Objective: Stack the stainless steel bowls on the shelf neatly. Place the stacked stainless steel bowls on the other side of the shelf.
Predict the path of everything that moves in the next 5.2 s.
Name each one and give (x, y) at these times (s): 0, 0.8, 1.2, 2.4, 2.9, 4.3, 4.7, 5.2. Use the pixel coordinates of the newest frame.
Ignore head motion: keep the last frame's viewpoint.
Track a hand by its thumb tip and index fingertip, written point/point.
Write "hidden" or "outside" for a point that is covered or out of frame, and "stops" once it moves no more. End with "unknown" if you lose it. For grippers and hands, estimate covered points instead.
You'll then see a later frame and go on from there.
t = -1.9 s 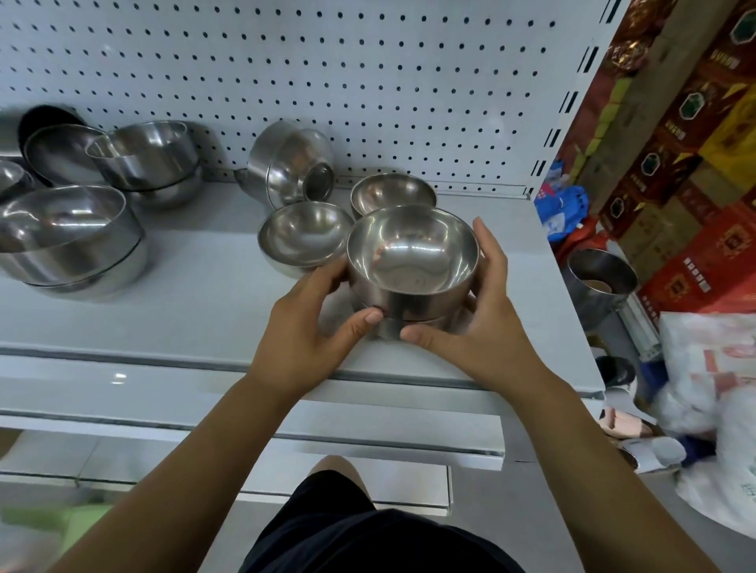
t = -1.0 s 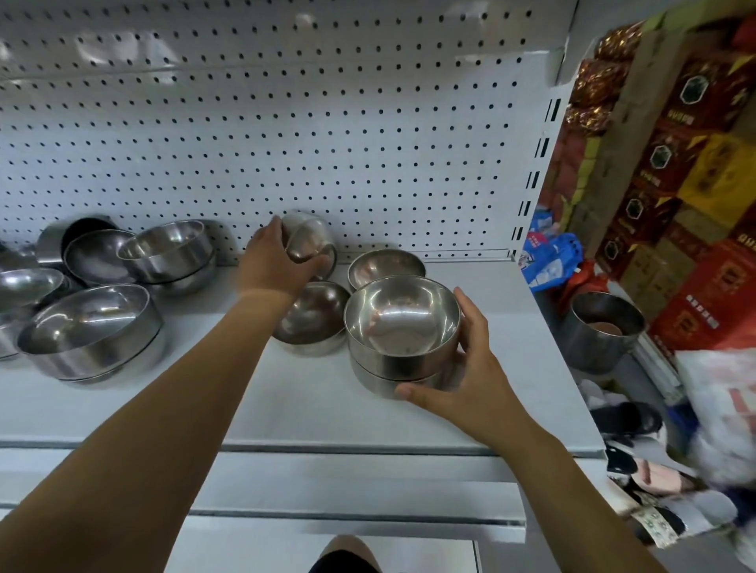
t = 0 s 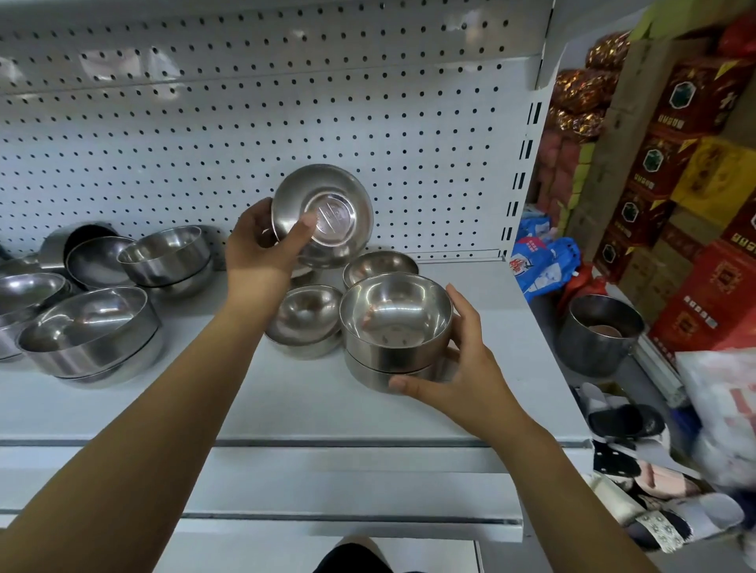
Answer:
stack of two deep steel bowls: (396, 328) (397, 344) (399, 358) (420, 457) outside outside outside outside
deep steel bowl: (323, 216) (386, 269) (399, 295) (419, 369) outside outside outside hidden
left hand: (312, 219)/(295, 212) (381, 318)/(367, 255) (375, 335)/(379, 312) (336, 366)/(344, 325) outside outside outside outside
right hand: (391, 390)/(443, 285) (388, 388)/(437, 287) (391, 389)/(439, 290) (417, 497)/(462, 359) outside outside outside unknown

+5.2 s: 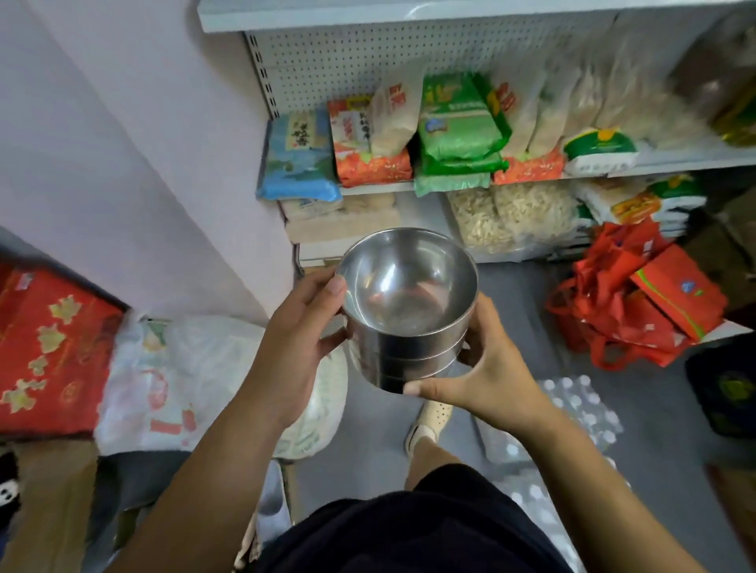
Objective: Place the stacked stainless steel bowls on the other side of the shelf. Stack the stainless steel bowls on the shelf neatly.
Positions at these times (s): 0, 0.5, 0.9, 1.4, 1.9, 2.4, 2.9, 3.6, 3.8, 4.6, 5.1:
stack of two deep steel bowls: (406, 362) (498, 151) (539, 55) outside outside outside outside outside outside hidden hidden
deep steel bowl: (409, 291) (497, 87) outside outside outside outside outside outside outside hidden hidden
left hand: (343, 282)/(358, 272) (455, 73)/(459, 78) outside outside outside outside outside outside outside (384, 101)/(352, 93) (357, 289)/(315, 314)
right hand: (408, 394)/(446, 285) (498, 173)/(517, 102) (537, 85)/(565, 20) outside outside outside outside outside outside (400, 66)/(377, 46) (331, 237)/(279, 233)

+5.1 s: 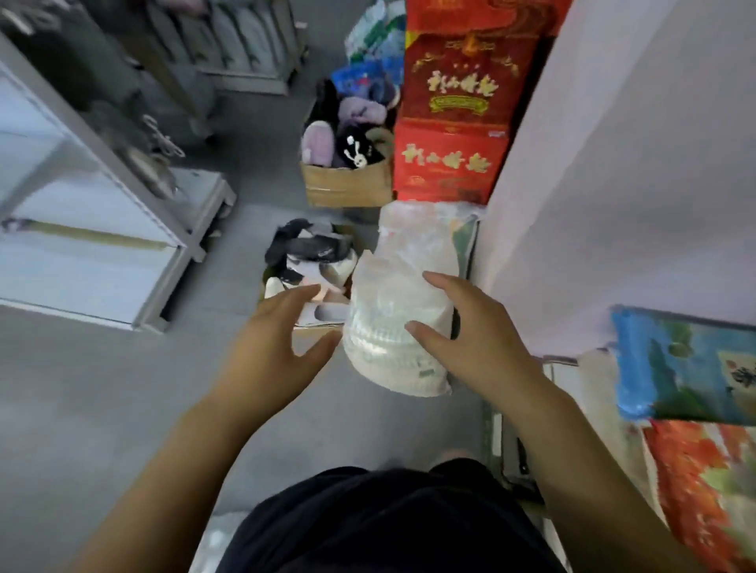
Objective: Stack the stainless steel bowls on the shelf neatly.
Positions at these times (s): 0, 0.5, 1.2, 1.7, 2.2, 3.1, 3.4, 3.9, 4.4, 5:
left hand: (337, 338)/(321, 292) (263, 320)/(223, 297) (31, 388)/outside outside outside outside outside outside outside outside
right hand: (409, 322)/(423, 269) (306, 291)/(291, 246) (95, 318)/(74, 286) outside outside outside outside outside outside outside

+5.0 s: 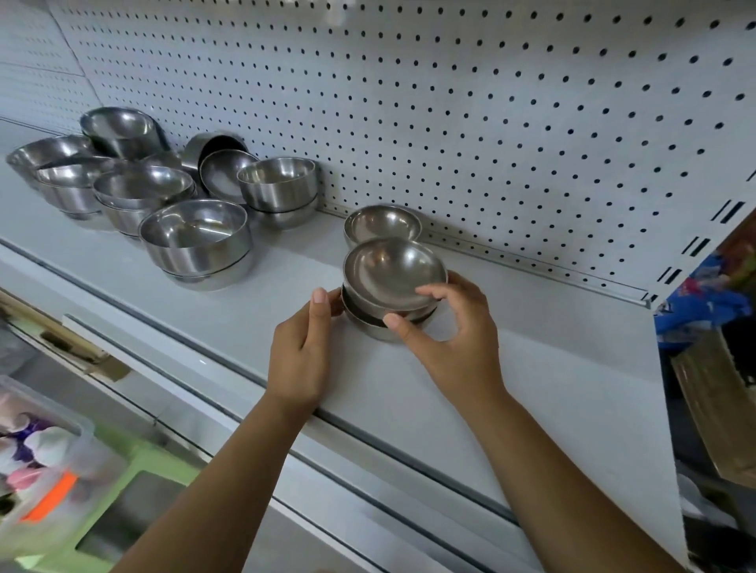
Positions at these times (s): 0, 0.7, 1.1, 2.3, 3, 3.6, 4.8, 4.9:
small shallow steel bowl: (384, 321) (405, 324) (443, 316) (423, 315) (372, 307) (338, 305) (337, 337) (345, 342)
small shallow steel bowl: (395, 279) (410, 285) (448, 278) (424, 297) (373, 292) (338, 290) (354, 321) (363, 325)
small shallow steel bowl: (383, 225) (383, 225) (383, 225) (422, 248) (370, 255) (335, 258) (370, 291) (380, 295)
deep steel bowl: (196, 236) (196, 236) (196, 236) (196, 236) (196, 236) (196, 236) (216, 212) (237, 229)
left hand: (314, 291)/(355, 291) (324, 292)/(354, 294) (358, 256)/(344, 237) (391, 270)/(386, 251) (337, 280)/(332, 264) (297, 283)/(286, 253) (226, 255)/(221, 248) (239, 260)/(238, 248)
right hand: (391, 320)/(414, 293) (389, 333)/(436, 273) (421, 321)/(478, 264) (401, 329)/(483, 252) (353, 320)/(403, 251) (316, 322)/(363, 252) (298, 350)/(384, 297) (307, 353)/(392, 303)

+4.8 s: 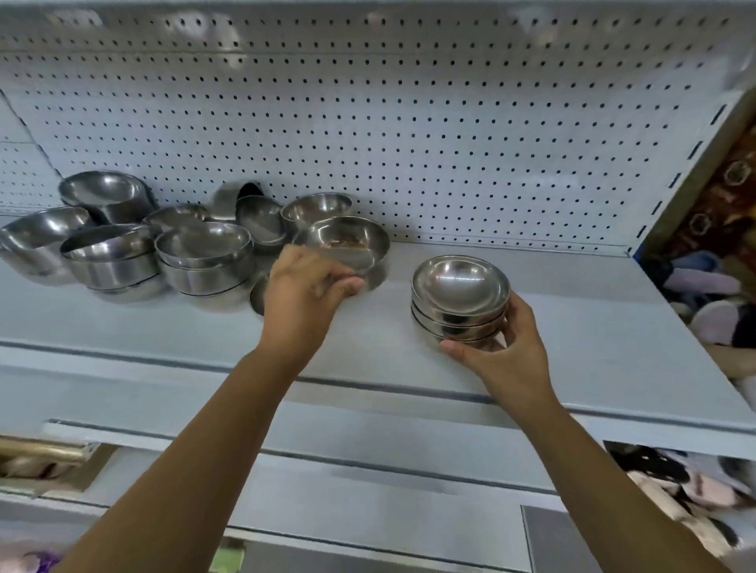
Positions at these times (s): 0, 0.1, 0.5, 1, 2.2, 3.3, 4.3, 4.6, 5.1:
small shallow steel bowl: (457, 332) (465, 334) (468, 333) (466, 333) (449, 345) (452, 351) (340, 354) (316, 346) (318, 327)
small shallow steel bowl: (458, 317) (466, 319) (470, 319) (470, 319) (452, 330) (453, 339) (339, 342) (314, 334) (317, 316)
small shallow steel bowl: (461, 289) (470, 291) (477, 290) (477, 291) (458, 299) (455, 325) (339, 329) (311, 321) (315, 303)
deep steel bowl: (343, 248) (368, 259) (387, 270) (384, 260) stops
small shallow steel bowl: (260, 295) (260, 295) (260, 295) (260, 295) (292, 293) (458, 284) (342, 287) (315, 279) (313, 274)
left hand: (361, 283)/(353, 279) (376, 285)/(369, 276) (399, 284)/(392, 285) (393, 280)/(386, 272) (314, 311)/(267, 301) (449, 309)/(430, 270) (325, 324)/(292, 266) (289, 314)/(258, 270) (212, 266)/(200, 264)
right hand: (441, 349)/(491, 288) (448, 350)/(500, 291) (452, 348)/(510, 295) (452, 351)/(508, 295) (440, 364)/(488, 299) (440, 362)/(491, 301) (334, 369)/(378, 298) (310, 360)/(348, 291) (313, 346)/(342, 275)

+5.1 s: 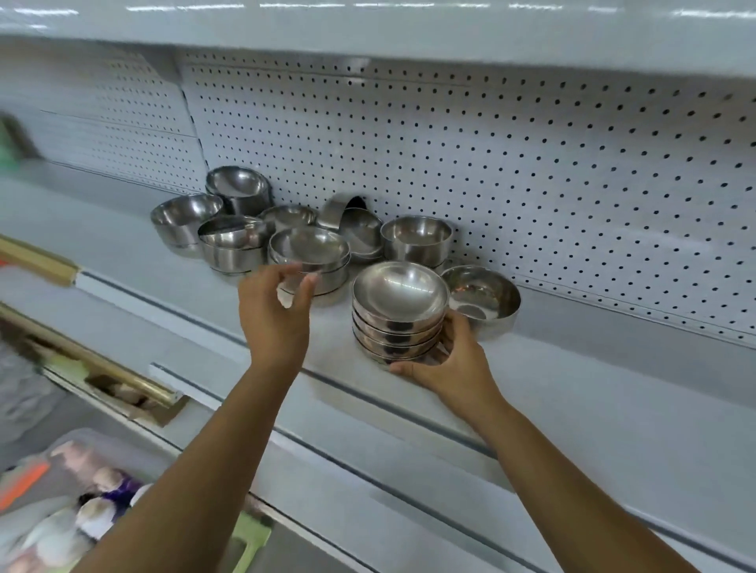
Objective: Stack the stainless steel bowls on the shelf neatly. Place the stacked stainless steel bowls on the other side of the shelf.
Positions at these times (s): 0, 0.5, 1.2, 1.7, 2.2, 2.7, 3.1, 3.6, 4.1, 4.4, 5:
small shallow steel bowl: (396, 353) (398, 348) (394, 348) (396, 352) (394, 351) (390, 353) (385, 351) (435, 387) outside outside hidden
small shallow steel bowl: (397, 341) (399, 337) (394, 337) (396, 341) (395, 340) (392, 341) (388, 341) (439, 375) (731, 560) outside hidden
small shallow steel bowl: (398, 328) (399, 324) (396, 324) (397, 329) (395, 328) (394, 328) (392, 328) (444, 362) (743, 541) outside hidden
small shallow steel bowl: (399, 297) (399, 293) (397, 297) (399, 314) (396, 312) (395, 314) (394, 314) (449, 347) outside outside hidden
small shallow steel bowl: (310, 247) (313, 244) (389, 241) (403, 277) (397, 277) (399, 277) (401, 278) (464, 303) outside outside hidden
left hand: (314, 274)/(304, 270) (327, 266)/(321, 266) (383, 266)/(383, 266) (393, 301)/(390, 303) (392, 315)/(353, 260) (387, 310)/(359, 257) (383, 314)/(363, 263) (435, 341)/(427, 281) outside/(734, 397) unknown
right hand: (388, 372)/(429, 305) (391, 366)/(424, 298) (391, 367)/(426, 298) (393, 362)/(428, 302) (393, 360)/(427, 300) (393, 349)/(425, 297) (385, 367)/(416, 309) (436, 402)/(473, 348) outside outside unknown

